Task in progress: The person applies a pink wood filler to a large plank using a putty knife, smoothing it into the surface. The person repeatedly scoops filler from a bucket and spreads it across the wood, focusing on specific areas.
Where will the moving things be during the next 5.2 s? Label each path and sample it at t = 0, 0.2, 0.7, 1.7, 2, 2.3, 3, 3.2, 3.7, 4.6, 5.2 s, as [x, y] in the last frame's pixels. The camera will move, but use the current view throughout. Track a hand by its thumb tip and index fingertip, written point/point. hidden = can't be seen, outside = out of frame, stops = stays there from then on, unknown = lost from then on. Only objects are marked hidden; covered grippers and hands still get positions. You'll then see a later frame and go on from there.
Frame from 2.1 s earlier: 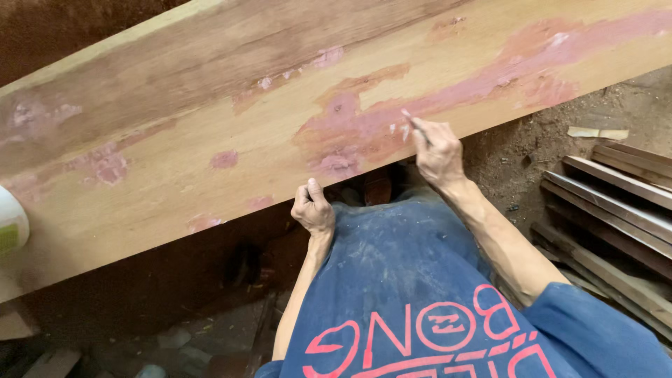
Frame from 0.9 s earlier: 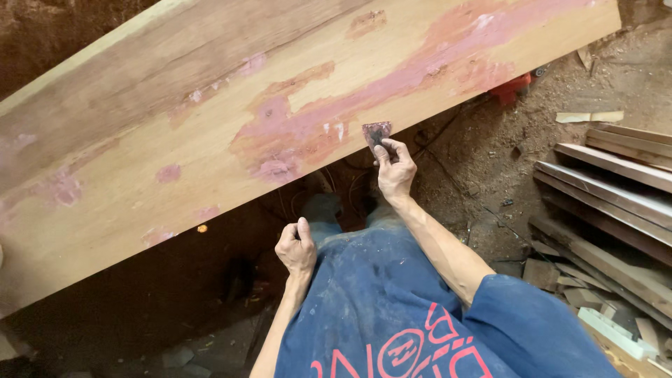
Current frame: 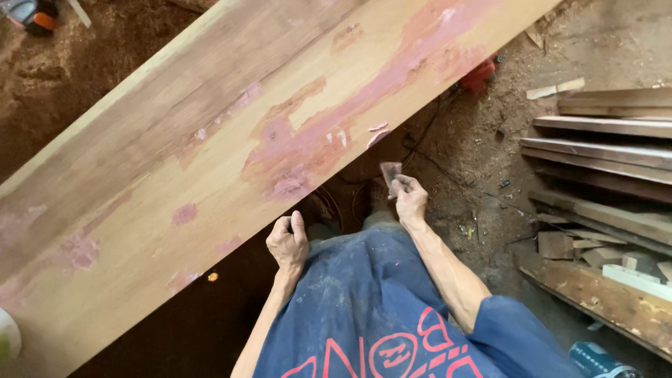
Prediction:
small putty knife: [392, 174] [407, 154] [400, 107] [341, 156] [325, 154] [327, 147] [309, 171] [306, 150] [321, 156] [296, 194] [302, 174]
left hand: [296, 206]/[295, 217] [296, 208]/[297, 217] [258, 210]/[263, 222] [259, 209]/[262, 220] [261, 209]/[262, 219] stops
right hand: [392, 174]/[395, 169] [407, 166]/[407, 153] [407, 114]/[412, 110] [350, 159]/[337, 150] [336, 158]/[322, 149] [342, 154]/[324, 145] [322, 173]/[306, 166] [314, 156]/[300, 149] [326, 154]/[315, 145] [305, 205]/[290, 191] [309, 188]/[294, 174]

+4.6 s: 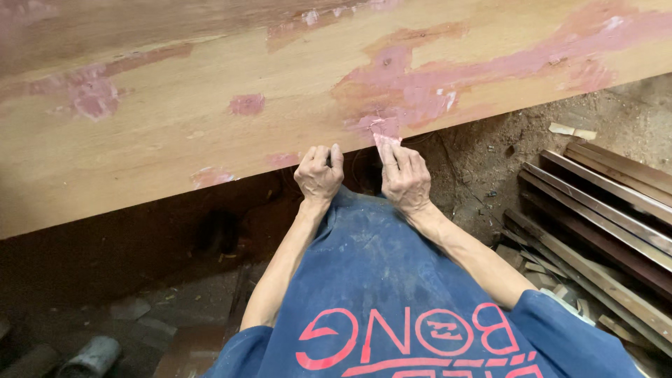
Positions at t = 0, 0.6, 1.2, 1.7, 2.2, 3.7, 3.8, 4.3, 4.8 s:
small putty knife: [386, 144] [407, 126] [396, 142] [557, 99] outside outside outside outside [442, 78]
left hand: [336, 145]/[330, 157] [336, 149]/[330, 157] [334, 147]/[330, 155] [424, 107]/[411, 119] [496, 55]/[489, 34] [471, 65]/[471, 48] [467, 70]/[469, 49] [477, 55]/[476, 42] [379, 88]/[374, 84]
right hand: [389, 159]/[384, 139] [405, 144]/[401, 123] [398, 151]/[393, 137] [561, 108]/[561, 98] [669, 42]/outside outside outside outside [454, 69]/[447, 70]

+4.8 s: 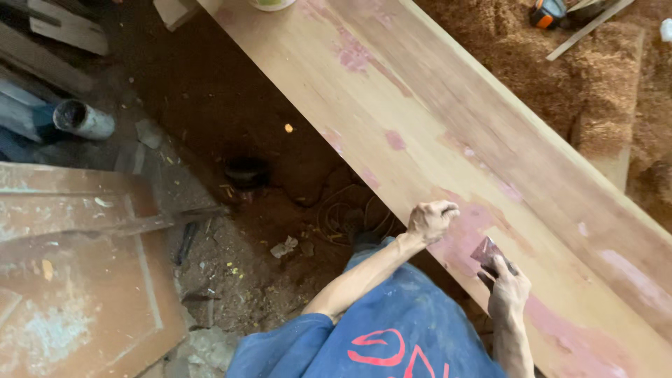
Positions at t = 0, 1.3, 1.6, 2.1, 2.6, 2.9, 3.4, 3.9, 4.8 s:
small putty knife: [487, 253] [383, 122] [363, 101] [361, 28] outside outside outside outside outside
white lidded bucket: [273, 4] [273, 4] [273, 4] [273, 4] outside stops
left hand: [456, 208]/[455, 205] [295, 102]/[295, 102] [287, 48]/[289, 50] outside outside outside stops
right hand: [499, 256]/[494, 254] [379, 128]/[383, 124] [363, 103]/[360, 105] [370, 37]/[366, 32] outside [342, 1]/outside outside outside outside

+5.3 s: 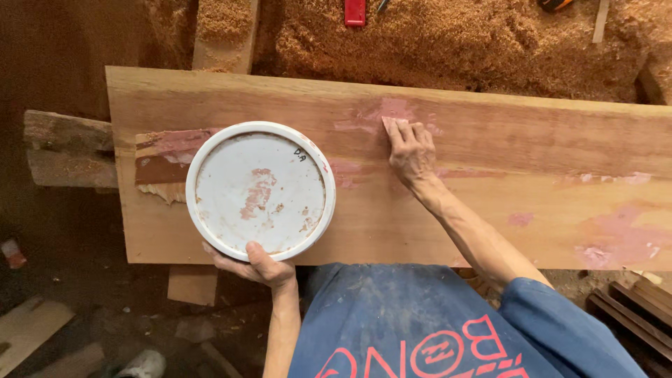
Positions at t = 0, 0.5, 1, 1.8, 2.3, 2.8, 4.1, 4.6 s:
small putty knife: [393, 124] [444, 112] [388, 125] [381, 155] [385, 189] [336, 193] [170, 147] [180, 150]
white lidded bucket: [260, 192] [259, 192] [260, 192] [274, 177] [305, 236] [200, 315] [106, 300] [143, 280]
filler-smeared wood scrap with jagged edge: [165, 165] [165, 165] [165, 165] [165, 165] [165, 165] [165, 165] [135, 149] [150, 162]
left hand: [258, 246]/[207, 236] [256, 245]/[205, 235] [256, 246]/[207, 236] [237, 232]/[210, 230] [278, 301]/[249, 292] outside [61, 366]/[45, 361] [111, 334]/[96, 330]
right hand: [399, 147]/[391, 126] [445, 116]/[443, 118] [397, 143]/[388, 121] [384, 172]/[381, 163] [385, 187]/[385, 184] [339, 191]/[338, 188] [161, 151]/[173, 139] [179, 149]/[193, 139]

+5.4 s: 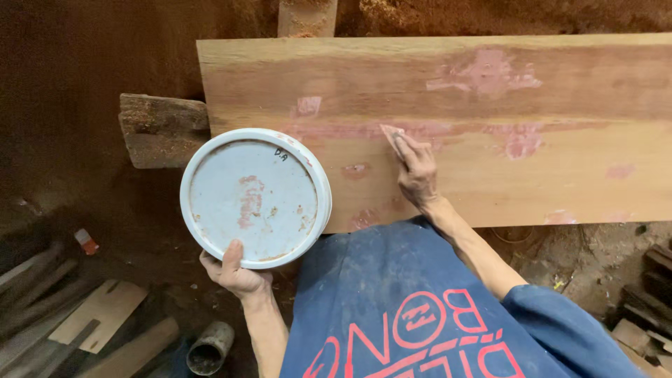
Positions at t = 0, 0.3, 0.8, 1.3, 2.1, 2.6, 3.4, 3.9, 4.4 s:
small putty knife: [393, 135] [381, 142] [379, 150] [416, 143] [456, 146] [450, 120] [314, 137] [348, 152] [519, 132]
white lidded bucket: [255, 197] [256, 203] [255, 200] [249, 200] [255, 201] [264, 214] [262, 247] [250, 248] [276, 219]
left hand: [236, 243]/[213, 226] [238, 248]/[214, 229] [238, 247]/[215, 228] [236, 247]/[212, 226] [256, 252]/[224, 222] [257, 264]/[236, 255] [247, 297]/[225, 285] [245, 297]/[218, 278] [293, 252]/[261, 232]
right hand: [404, 154]/[399, 137] [384, 166]/[380, 149] [386, 162]/[378, 150] [427, 158]/[419, 145] [468, 158]/[458, 141] [446, 132]/[452, 113] [323, 159]/[306, 138] [358, 168]/[339, 151] [521, 153]/[517, 132]

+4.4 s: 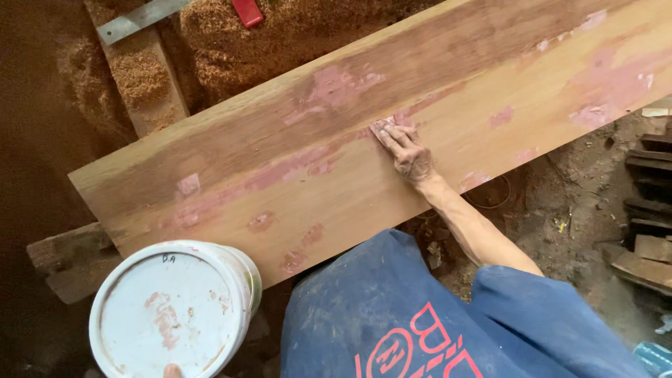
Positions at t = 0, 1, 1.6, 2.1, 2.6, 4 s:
small putty knife: [383, 129] [428, 101] [401, 139] [385, 168] [449, 206] [453, 222]
white lidded bucket: [172, 310] [240, 270] [244, 267] [249, 263] [252, 238] [249, 236]
left hand: [188, 338]/[162, 327] [239, 317]/[216, 306] [241, 311]/[215, 295] [258, 312]/[224, 290] [249, 290]/[229, 270] [384, 236]/[373, 218]
right hand: [397, 145]/[380, 130] [427, 105]/[426, 101] [411, 153]/[397, 137] [393, 175]/[384, 166] [454, 218]/[454, 206] [457, 232]/[459, 224]

